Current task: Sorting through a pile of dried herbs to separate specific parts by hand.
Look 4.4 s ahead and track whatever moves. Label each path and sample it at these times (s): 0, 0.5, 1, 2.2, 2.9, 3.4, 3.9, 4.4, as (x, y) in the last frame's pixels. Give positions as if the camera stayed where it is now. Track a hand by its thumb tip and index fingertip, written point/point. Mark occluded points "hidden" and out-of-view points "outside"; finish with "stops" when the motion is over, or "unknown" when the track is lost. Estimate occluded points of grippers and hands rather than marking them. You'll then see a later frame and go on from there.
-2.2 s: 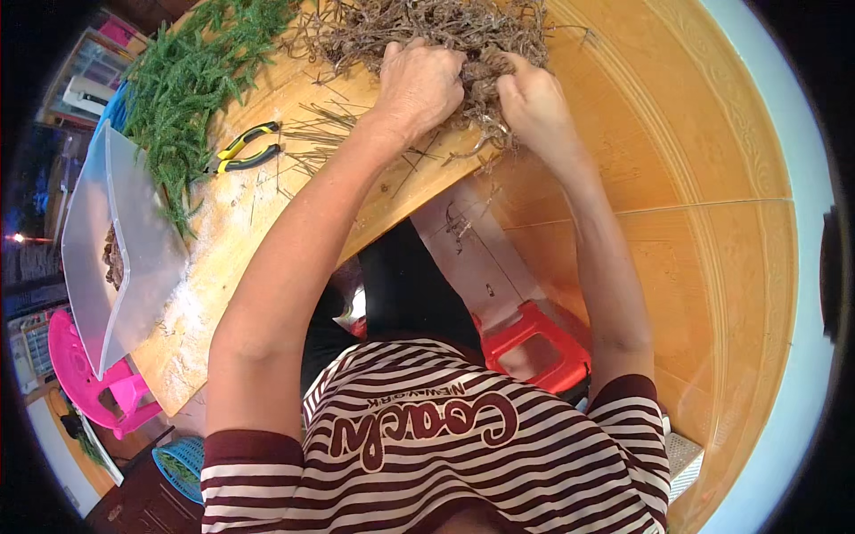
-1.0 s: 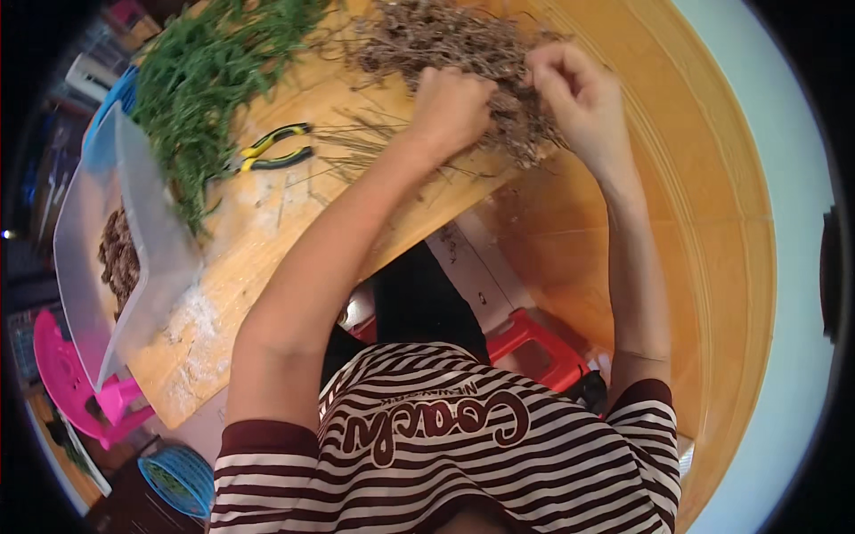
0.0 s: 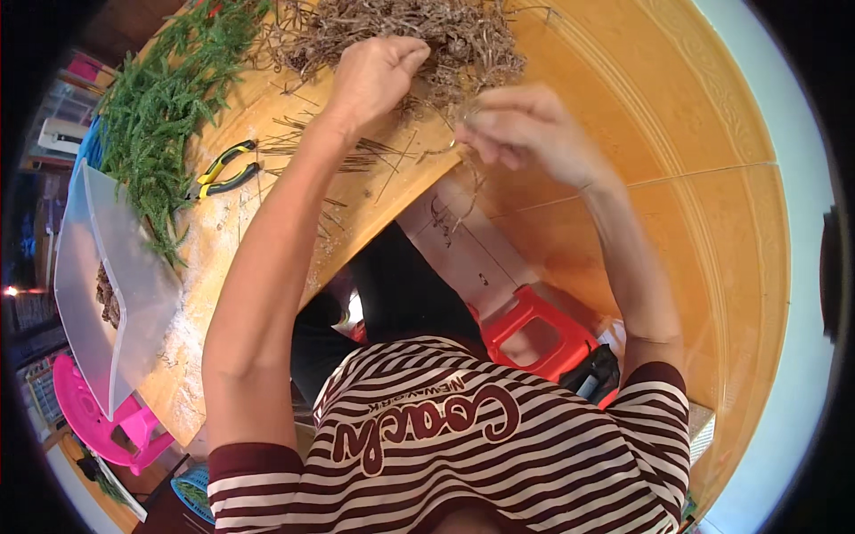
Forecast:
handful of small brown pine cones: hidden (538, 84) hidden hidden (462, 101) (458, 93) (465, 126) (462, 126)
left hand: (422, 54)/(423, 47) (425, 75)/(426, 54) (415, 83)/(416, 76) (428, 86)/(427, 55) (429, 87)/(435, 74) (428, 86)/(433, 77) (435, 102)/(426, 86) (444, 105)/(441, 81)
right hand: (480, 121)/(460, 139) (551, 70)/(511, 75) (468, 83)/(471, 88) (457, 86)/(469, 104) (447, 108)/(459, 114) (451, 93)/(462, 90) (441, 112)/(450, 134) (440, 115)/(449, 141)

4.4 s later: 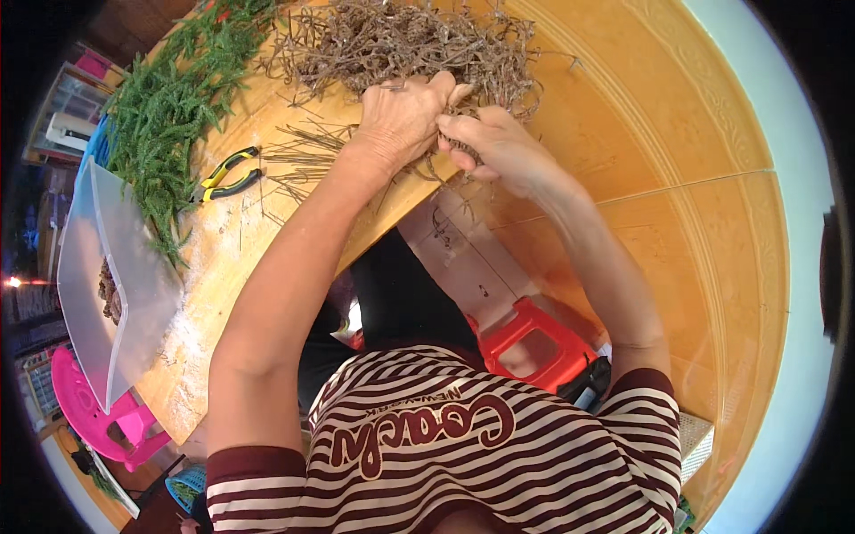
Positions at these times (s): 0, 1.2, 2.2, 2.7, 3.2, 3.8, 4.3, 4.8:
tangled pile of dried brown stems: (412, 51) (422, 59) (397, 47) (401, 49) (380, 41) (383, 39) (379, 41) (367, 63)
handful of small brown pine cones: (461, 136) (451, 173) (450, 81) (461, 88) (472, 95) (476, 89) (500, 112) (378, 165)
left hand: (445, 115)/(442, 91) (440, 86)/(421, 106) (401, 73)/(407, 66) (413, 88)/(433, 62) (435, 90)/(432, 85) (452, 85)/(433, 86) (434, 87)/(424, 73) (325, 181)/(337, 153)
right hand: (439, 125)/(448, 150) (429, 153)/(446, 183) (442, 94)/(455, 84) (440, 80)/(451, 90) (456, 80)/(465, 92) (470, 85)/(475, 91) (475, 104)/(470, 115) (357, 183)/(352, 188)

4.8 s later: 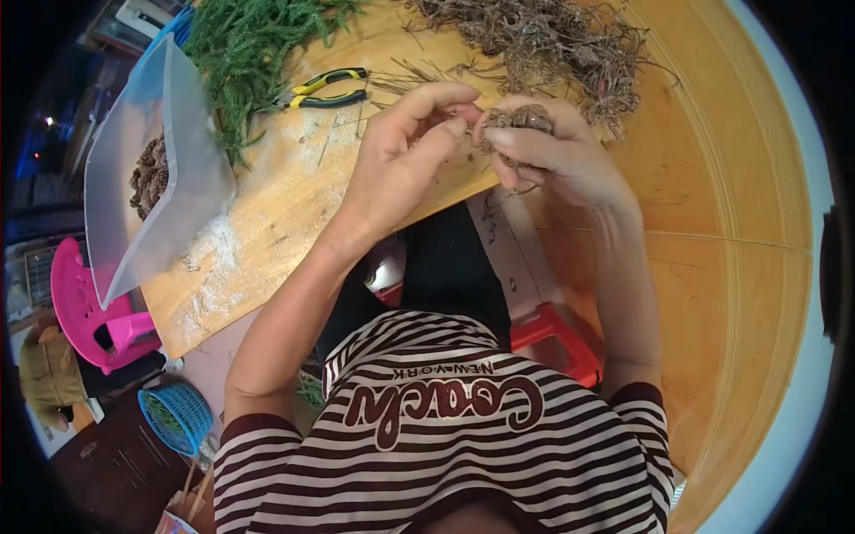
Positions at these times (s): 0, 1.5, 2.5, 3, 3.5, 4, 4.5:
tangled pile of dried brown stems: (554, 40) (554, 40) (520, 14) (520, 16) (553, 39) (570, 39) (574, 44)
left hand: (461, 123)/(476, 101) (436, 203)/(445, 211) (564, 47)/(568, 32) (559, 76)/(555, 72) (544, 69)/(553, 69) (542, 77)/(556, 75) (520, 75)/(544, 72)
right hand: (496, 135)/(482, 139) (611, 3)/outside (591, 53)/(594, 55) (591, 66)/(589, 50) (570, 85)/(573, 84) (564, 90)/(562, 109) (546, 100)/(560, 112)

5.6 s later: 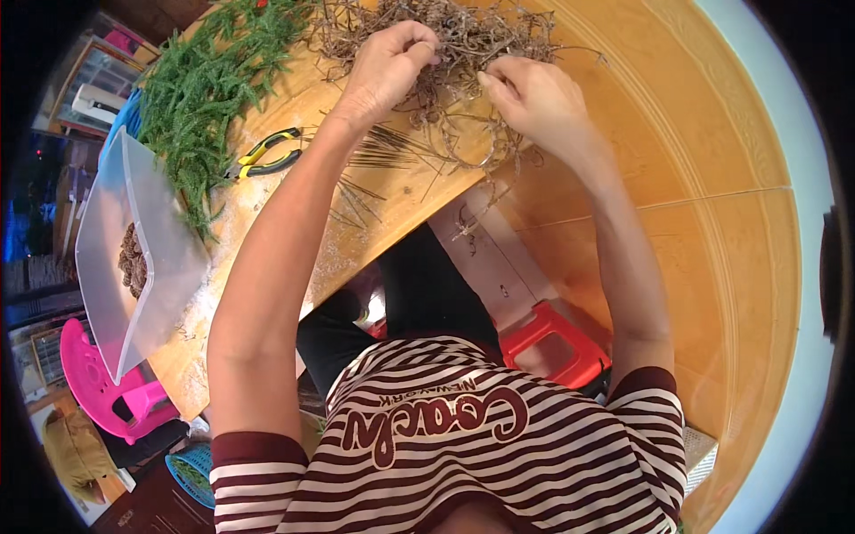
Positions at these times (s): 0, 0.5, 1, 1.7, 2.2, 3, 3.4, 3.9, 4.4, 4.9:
tangled pile of dried brown stems: (452, 48) (459, 48) (459, 53) (455, 48) (463, 51) (457, 47) (446, 45) (450, 44) (469, 56) (450, 64)
left hand: (427, 44)/(433, 47) (437, 55)/(444, 41) (482, 66)/(488, 52) (475, 107)/(480, 100) (465, 106)/(472, 101) (444, 98)/(455, 88) (440, 116)/(450, 105) (455, 140)/(466, 125) (459, 36)/(399, 4) (442, 61)/(400, 35)
right hand: (494, 80)/(506, 82) (496, 74)/(516, 79) (500, 105)/(505, 111) (494, 119)/(506, 97) (485, 129)/(496, 140) (509, 120)/(501, 127) outside outside outside/(466, 3) (421, 16)/(435, 33)

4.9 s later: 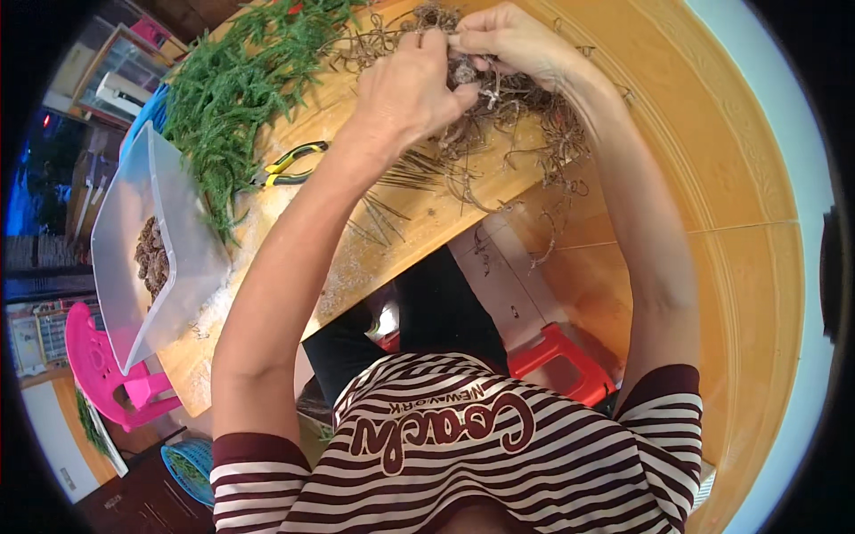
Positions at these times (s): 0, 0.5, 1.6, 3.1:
tangled pile of dried brown stems: (474, 88) (456, 84) (445, 90) (457, 71)
left hand: (468, 87)/(428, 58) (446, 94)/(417, 70) (426, 60)/(428, 79) (316, 93)/(320, 82)
right hand: (449, 40)/(462, 59) (439, 56)/(455, 75) (445, 26)/(445, 51) outside/(491, 14)

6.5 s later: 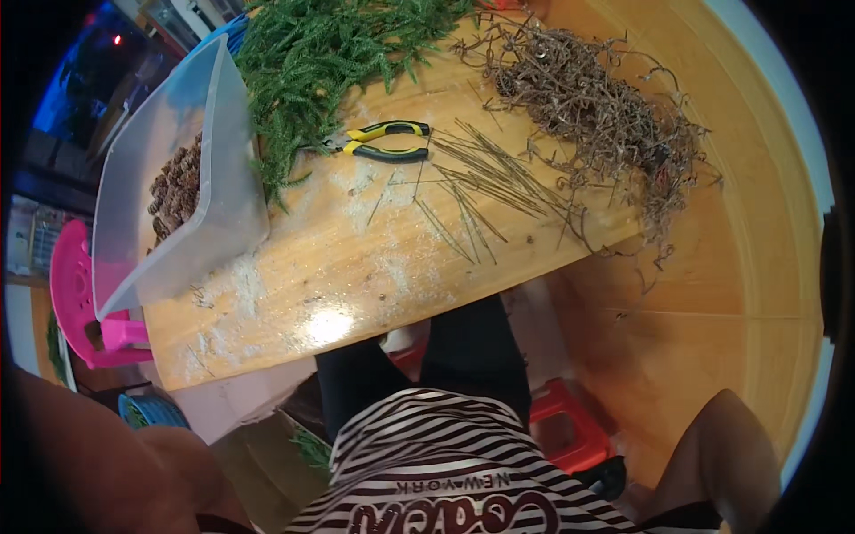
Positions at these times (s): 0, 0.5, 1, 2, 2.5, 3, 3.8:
tangled pile of dried brown stems: (598, 115) (598, 115) (598, 115) (600, 124) (603, 120) (602, 116) (631, 121)

